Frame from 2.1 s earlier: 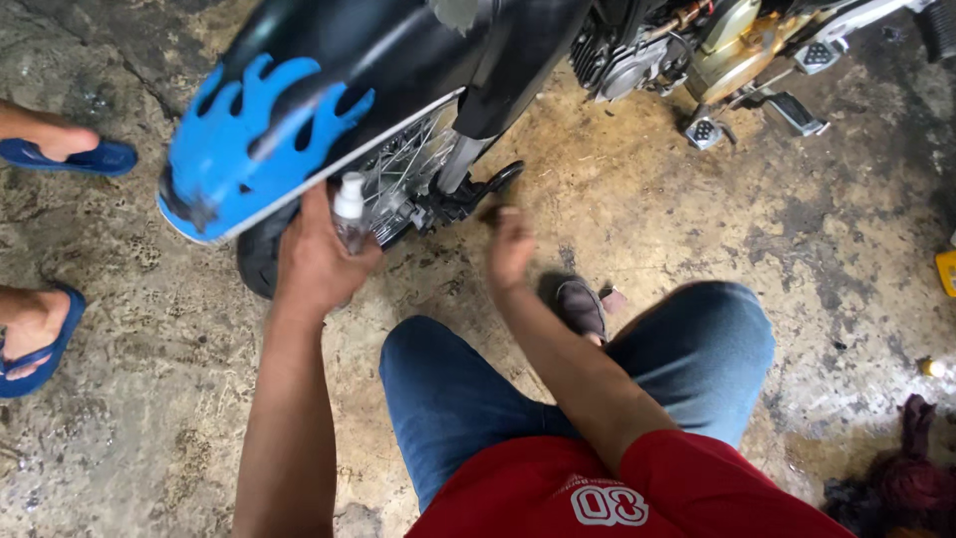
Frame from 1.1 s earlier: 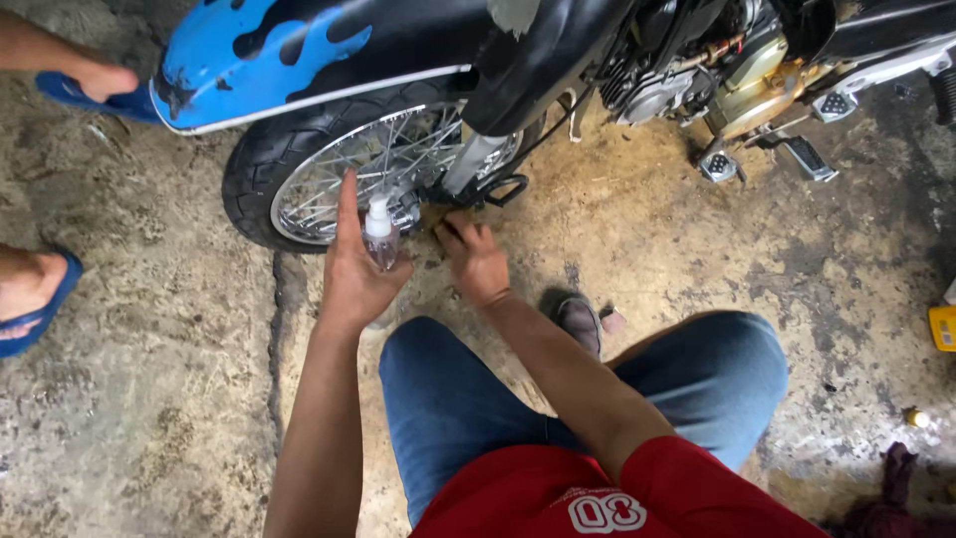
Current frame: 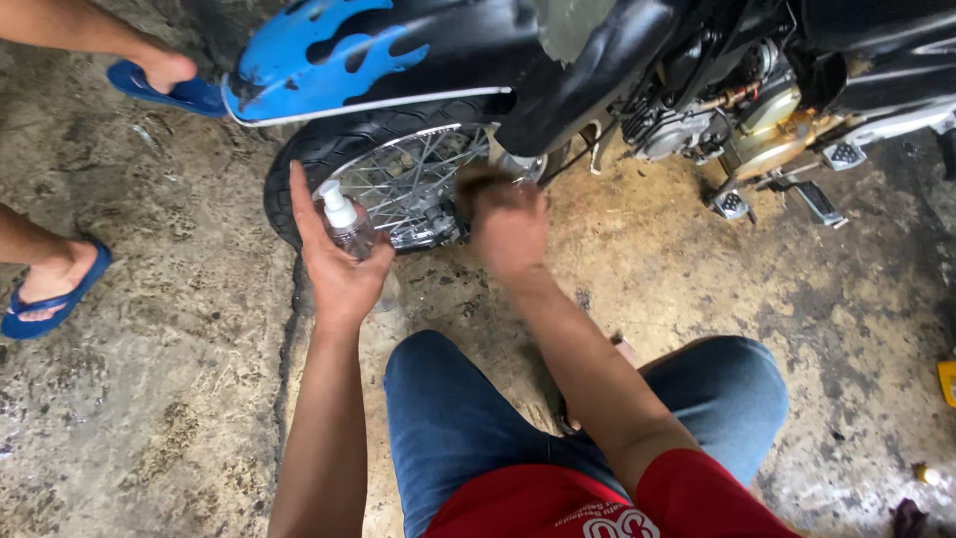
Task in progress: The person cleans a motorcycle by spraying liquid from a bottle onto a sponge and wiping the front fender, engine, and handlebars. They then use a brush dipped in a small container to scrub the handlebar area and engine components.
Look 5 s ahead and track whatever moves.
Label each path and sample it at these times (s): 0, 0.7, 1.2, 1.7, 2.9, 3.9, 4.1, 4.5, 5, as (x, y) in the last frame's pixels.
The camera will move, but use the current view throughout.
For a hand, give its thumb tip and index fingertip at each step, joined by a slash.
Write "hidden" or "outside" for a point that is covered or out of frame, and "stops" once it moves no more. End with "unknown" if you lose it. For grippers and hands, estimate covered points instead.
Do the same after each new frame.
clear spray bottle with white nozzle: (353, 230) (364, 245) (419, 230) (512, 188) (541, 143) (599, 154) (597, 154) (591, 156) (583, 173)
dirty brown sponge: (481, 185) (471, 189) outside outside outside outside (761, 10) (783, 45) (691, 114)
left hand: (381, 238)/(291, 167) (395, 256)/(309, 176) (448, 242)/(369, 140) (543, 206)/(481, 78) (578, 161)/outside (623, 180)/(583, 23) (623, 177)/(576, 25) (617, 182)/(568, 29) (613, 196)/(564, 46)
right hand: (492, 211)/(493, 194) (464, 220)/(465, 210) (630, 54)/outside (663, 86)/(665, 36) outside (755, 45)/(764, 4) (764, 47)/(760, 17) (765, 78)/(758, 28) (709, 93)/(710, 75)

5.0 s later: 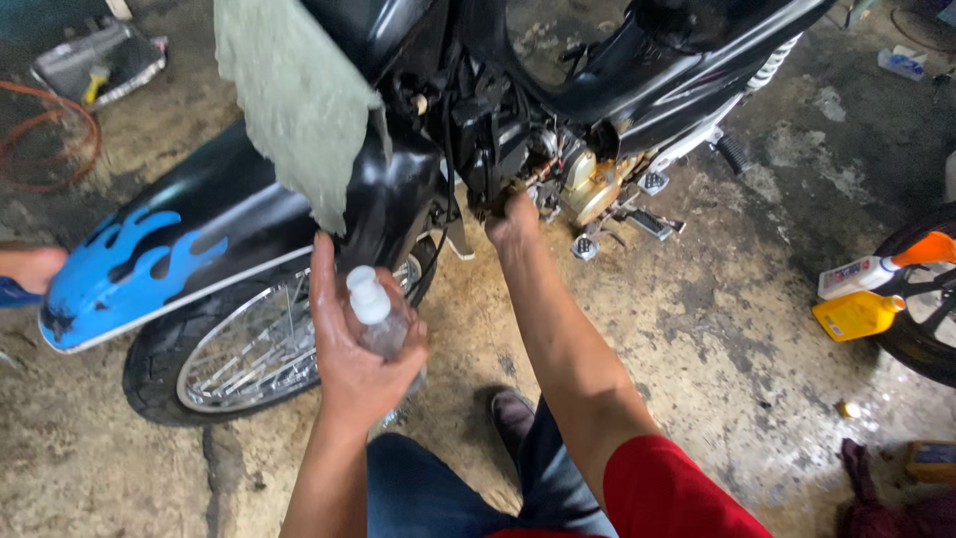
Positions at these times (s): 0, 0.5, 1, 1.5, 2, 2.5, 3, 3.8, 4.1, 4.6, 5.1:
clear spray bottle with white nozzle: (381, 326) (384, 338) (378, 347) (513, 288) (563, 221) (585, 175) (608, 147) (644, 118) (632, 125) (620, 135) (621, 122)
dirty brown sponge: (508, 197) (523, 162) (498, 111) (561, 254) (579, 197) (596, 157) (614, 135) (666, 9) (637, 58) (613, 72) (696, 22)
left hand: (420, 329)/(317, 243) (420, 336)/(316, 256) (418, 341)/(310, 258) (528, 296)/(518, 228) (568, 243)/(568, 186) (599, 198)/(593, 144) (614, 164)/(616, 105) (650, 119)/(647, 54) (639, 129)/(634, 63) (628, 135)/(617, 71) (628, 128)/(618, 61)
right hand: (513, 178)/(507, 165) (542, 155)/(545, 133) (494, 141)/(489, 126) (592, 255)/(572, 227) (603, 194)/(577, 184) (618, 155)/(594, 148) (634, 131)/(613, 124) (650, 38)/(659, 17) (625, 69)/(632, 63) (614, 72)/(604, 52) (663, 63)/(675, 34)

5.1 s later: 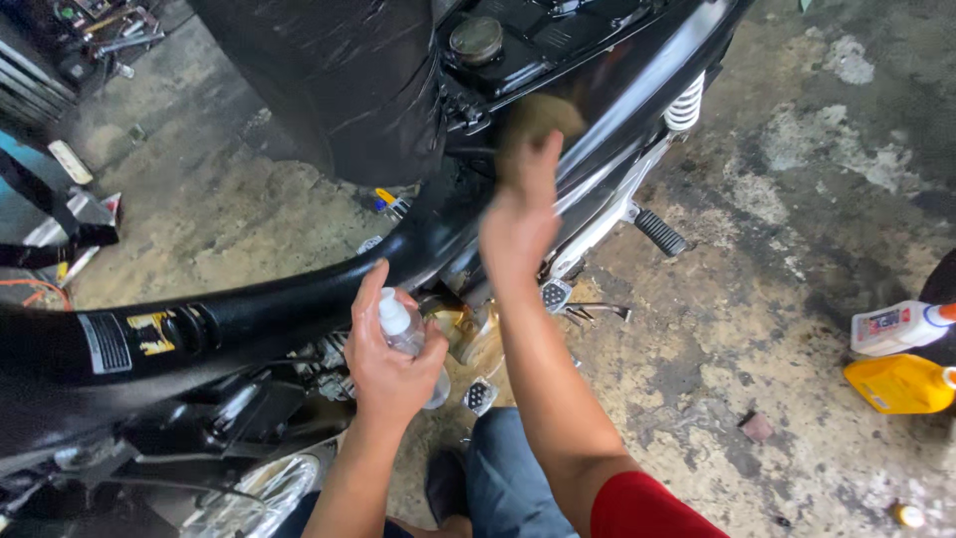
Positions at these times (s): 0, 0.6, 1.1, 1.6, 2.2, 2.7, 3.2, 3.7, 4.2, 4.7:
clear spray bottle with white nozzle: (406, 338) (271, 380) (211, 481) outside outside hidden hidden hidden hidden hidden
dirty brown sponge: (536, 129) (435, 192) (214, 290) outside outside (206, 279) outside hidden hidden hidden
left hand: (434, 326)/(381, 264) (302, 356)/(184, 338) (238, 440)/(88, 450) (174, 499)/outside outside unknown
right hand: (506, 189)/(512, 149) (437, 255)/(433, 214) (264, 328)/(238, 301) (17, 297)/outside outside (220, 296)/(226, 280) unknown

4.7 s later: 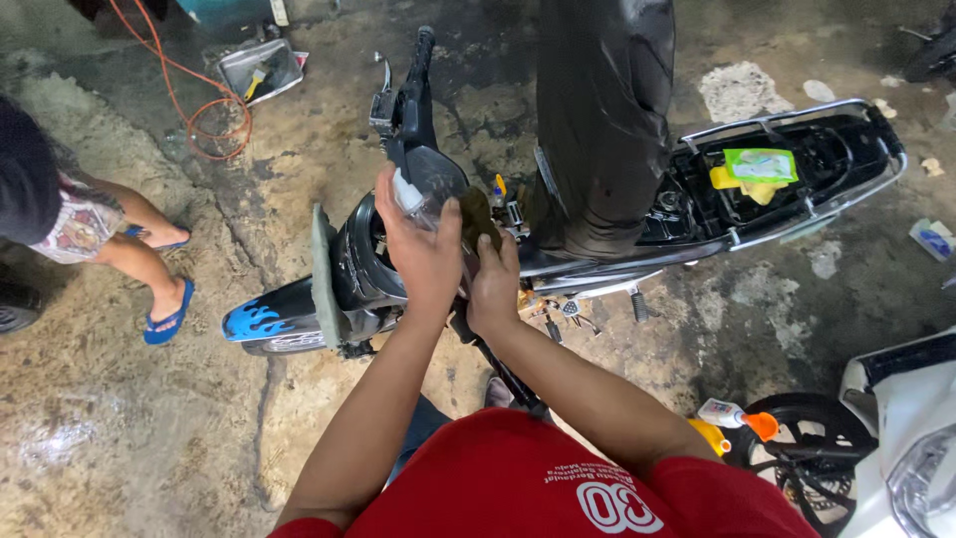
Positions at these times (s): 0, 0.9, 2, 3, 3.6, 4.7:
clear spray bottle with white nozzle: (427, 217) (450, 225) (322, 199) (340, 210) (341, 213) (364, 172)
dirty brown sponge: (478, 217) (476, 229) (423, 129) (412, 232) (466, 226) (462, 153)
left hand: (452, 207)/(384, 170) (477, 225)/(409, 179) (354, 196)/(257, 152) (369, 206)/(292, 153) (373, 208)/(287, 165) (389, 182)/(343, 116)
right hand: (484, 237)/(480, 226) (479, 246)/(464, 248) (438, 162)/(433, 145) (433, 262)/(406, 235) (467, 264)/(462, 232) (455, 172)/(450, 149)

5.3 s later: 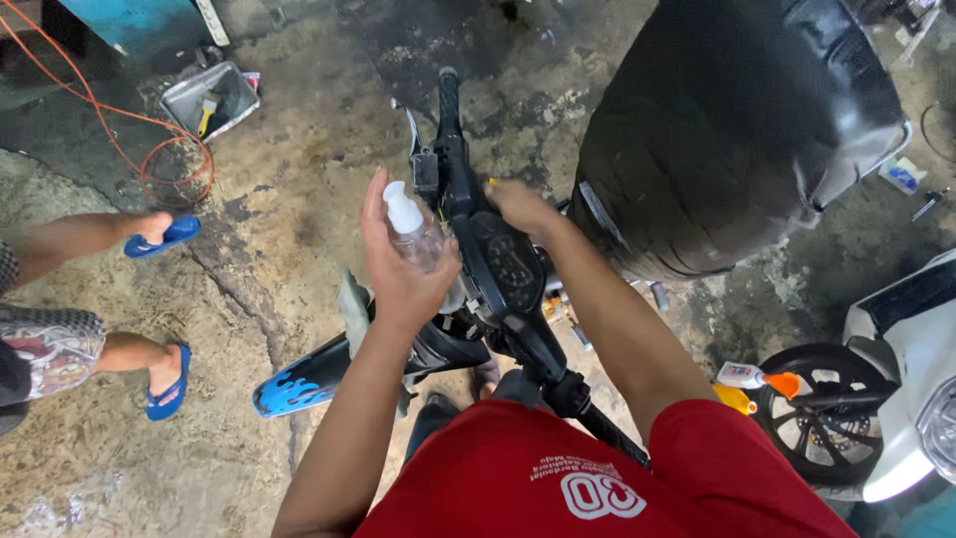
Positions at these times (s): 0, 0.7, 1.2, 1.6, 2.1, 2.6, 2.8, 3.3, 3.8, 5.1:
clear spray bottle with white nozzle: (418, 242) (379, 221) (390, 236) (342, 249) (284, 261) (266, 236) (268, 224) (265, 208) (265, 167) (256, 166)
dirty brown sponge: (491, 190) (527, 219) (556, 243) (517, 296) (540, 299) (556, 256) (506, 245) (462, 258) (451, 247) (483, 303)
left hand: (450, 241)/(380, 171) (407, 221)/(332, 152) (424, 247)/(372, 160) (377, 255)/(315, 168) (324, 271)/(257, 179) (297, 261)/(271, 164) (295, 250)/(276, 154) (297, 233)/(272, 132) (293, 195)/(276, 96) (284, 197)/(284, 95)
right hand: (490, 191)/(482, 191) (512, 246)/(495, 255) (543, 255)/(553, 253) (513, 339)/(511, 328) (517, 326)/(525, 318) (522, 252)/(542, 239) (488, 251)/(508, 241) (446, 259)/(454, 257) (436, 255)/(441, 245) (472, 299)/(482, 298)

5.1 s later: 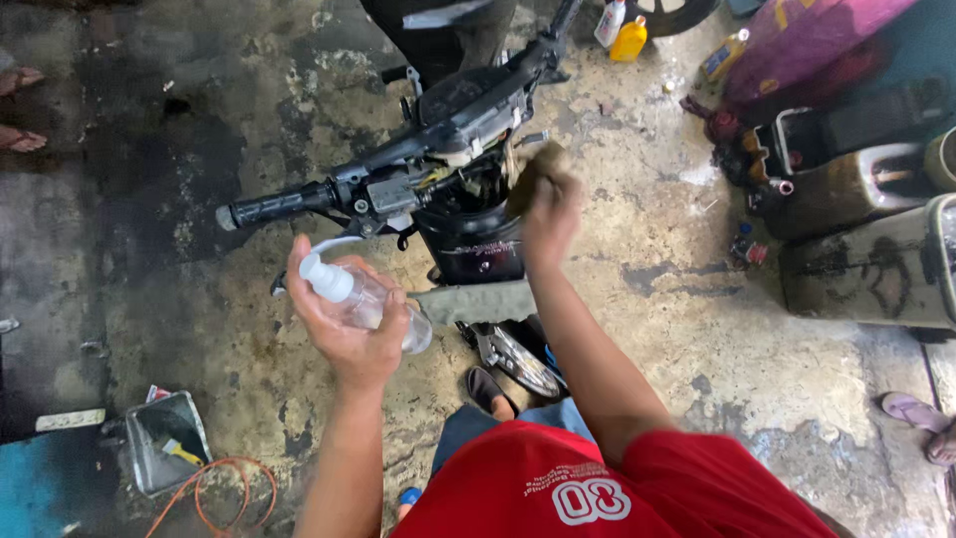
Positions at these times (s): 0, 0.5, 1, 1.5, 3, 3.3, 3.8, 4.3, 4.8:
clear spray bottle with white nozzle: (361, 300) (366, 289) (354, 290) (319, 294) (297, 314) (298, 312) (324, 334) (247, 384) (143, 267)
dirty brown sponge: (536, 175) (488, 190) (462, 190) (398, 157) (404, 218) (371, 224) (409, 230) (296, 350) (236, 254)
left hand: (398, 288)/(300, 241) (403, 277)/(304, 225) (388, 274)/(286, 234) (362, 282)/(243, 245) (331, 293)/(216, 267) (336, 292)/(224, 268) (361, 330)/(258, 287) (281, 366)/(182, 334) (186, 263)/(90, 215)
right hand: (529, 184)/(531, 174) (478, 211)/(475, 184) (457, 198)/(457, 187) (419, 199)/(413, 192) (423, 233)/(419, 224) (392, 262)/(376, 248) (430, 228)/(422, 226) (321, 324)/(314, 329) (243, 265)/(245, 245)

